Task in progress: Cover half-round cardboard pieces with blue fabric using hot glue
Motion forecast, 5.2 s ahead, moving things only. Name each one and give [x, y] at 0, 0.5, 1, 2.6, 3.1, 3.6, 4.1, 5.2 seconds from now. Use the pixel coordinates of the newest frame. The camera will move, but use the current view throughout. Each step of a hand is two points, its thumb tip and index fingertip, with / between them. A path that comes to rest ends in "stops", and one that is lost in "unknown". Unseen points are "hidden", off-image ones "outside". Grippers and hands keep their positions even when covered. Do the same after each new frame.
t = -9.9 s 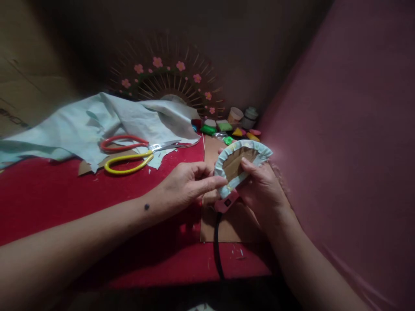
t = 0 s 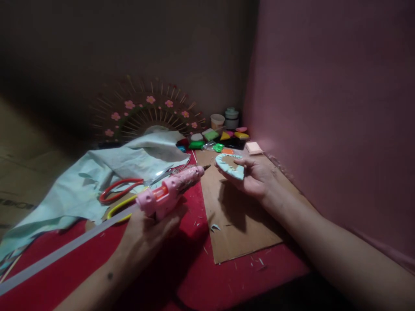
fabric-covered cardboard half-round: [230, 165] [255, 148] [252, 154] [204, 152] stops
pink hot glue gun: [169, 191] [221, 187] [233, 178] [235, 203] [239, 198] [232, 203] [242, 176] [254, 163]
left hand: [186, 205]/[182, 205] [210, 199]/[211, 188] [226, 190]/[229, 177] [256, 254]/[258, 226] [258, 258]/[257, 225] [244, 262]/[253, 248] [238, 256]/[248, 249] [235, 250]/[239, 245]
right hand: [234, 163]/[222, 156] [247, 150]/[234, 141] [246, 153]/[232, 144] [206, 126]/[202, 129] [255, 212]/[252, 198] [242, 220]/[239, 198] [254, 196]/[248, 190] [258, 175]/[260, 167]

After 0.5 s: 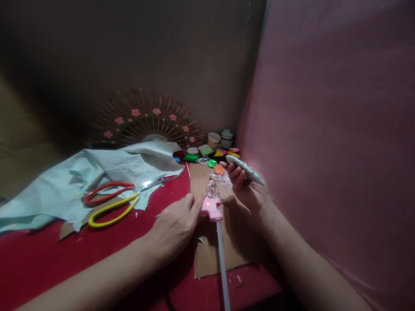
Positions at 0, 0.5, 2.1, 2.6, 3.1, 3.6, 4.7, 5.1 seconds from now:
fabric-covered cardboard half-round: [245, 169] [241, 173] [199, 166] stops
pink hot glue gun: [212, 200] [223, 193] [223, 217] [227, 212] [220, 216] [231, 192] [243, 182] [246, 181]
left hand: [200, 211]/[202, 201] [215, 205]/[219, 192] [236, 270]/[241, 242] [238, 276]/[240, 242] [225, 278]/[235, 264] [219, 270]/[230, 265] [218, 265]/[222, 261] [216, 262]/[219, 259]
right hand: [238, 169]/[227, 160] [237, 172]/[226, 163] [205, 143]/[201, 145] [239, 228]/[239, 215] [227, 236]/[227, 213] [240, 213]/[236, 207] [246, 193]/[248, 186] [242, 193]/[242, 186]

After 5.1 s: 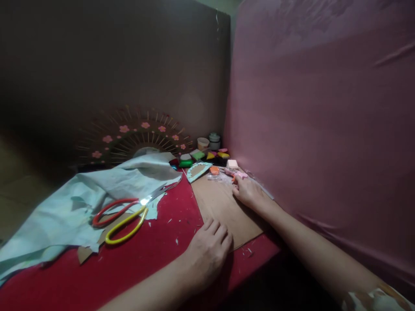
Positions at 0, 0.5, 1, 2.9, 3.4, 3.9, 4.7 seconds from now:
pink hot glue gun: [239, 175] [238, 179] [240, 185] stops
red and yellow handled scissors: [136, 208] [136, 208] [140, 209] [115, 281] stops
light blue fabric sheet: [93, 196] [93, 196] [93, 196] [103, 192] [127, 188] [134, 188] hidden
bare cardboard half-round: [84, 254] [84, 254] hidden hidden [96, 202] [119, 195] [102, 202]
left hand: [228, 243]/[230, 241] [227, 244]/[231, 242] [137, 215]/[136, 211] [89, 227]/[102, 224] [87, 204]/[87, 203] [116, 197]/[119, 194] [93, 205]/[108, 191]
right hand: [237, 186]/[235, 181] [234, 193]/[237, 184] [192, 207]/[194, 202] [156, 181]/[153, 187] [158, 187]/[158, 195] [139, 230]/[145, 240] unknown

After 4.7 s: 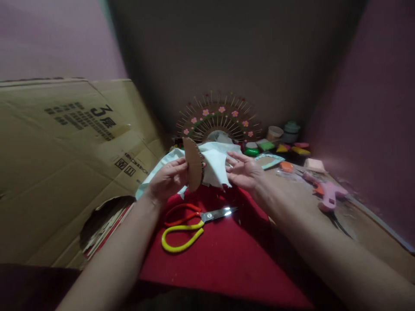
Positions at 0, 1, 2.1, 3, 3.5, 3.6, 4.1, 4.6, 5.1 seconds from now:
light blue fabric sheet: hidden [213, 157] [223, 172] [204, 167] [208, 168] [207, 167] [208, 168] [205, 172] [211, 171]
bare cardboard half-round: [193, 164] [186, 160] [207, 163] [244, 195] [239, 194] [240, 195] [235, 191] [238, 187] [238, 197]
left hand: [190, 164]/[198, 156] [186, 161]/[187, 157] [199, 164]/[204, 159] [238, 186]/[243, 189] [233, 185]/[237, 185] [234, 187]/[239, 186] [206, 190]/[202, 201] [237, 203]/[238, 197] [246, 220]/[247, 200]

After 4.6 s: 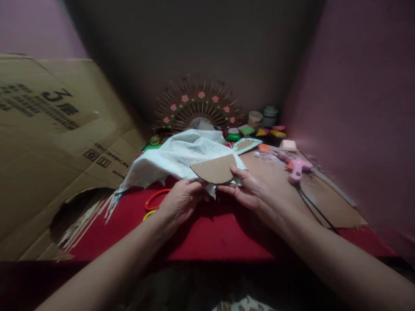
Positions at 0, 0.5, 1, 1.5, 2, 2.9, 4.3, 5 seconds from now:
light blue fabric sheet: [182, 157] [188, 156] [190, 156] [188, 156] [189, 156] [192, 163] [202, 165] [201, 167]
bare cardboard half-round: [216, 169] [215, 178] [216, 176] [219, 176] [219, 181] [236, 190] [232, 192] [232, 192]
left hand: [212, 182]/[215, 177] [220, 195]/[222, 179] [211, 185]/[212, 179] [216, 186]/[215, 183] [214, 190]/[214, 187] [211, 184]/[212, 185] [214, 190]/[214, 205] [235, 217]/[229, 203]
right hand: [229, 169]/[226, 163] [229, 174]/[225, 175] [242, 177]/[232, 164] [221, 162]/[214, 161] [246, 152]/[226, 156] [243, 178]/[238, 166] [248, 198]/[239, 178] [247, 189]/[242, 176]

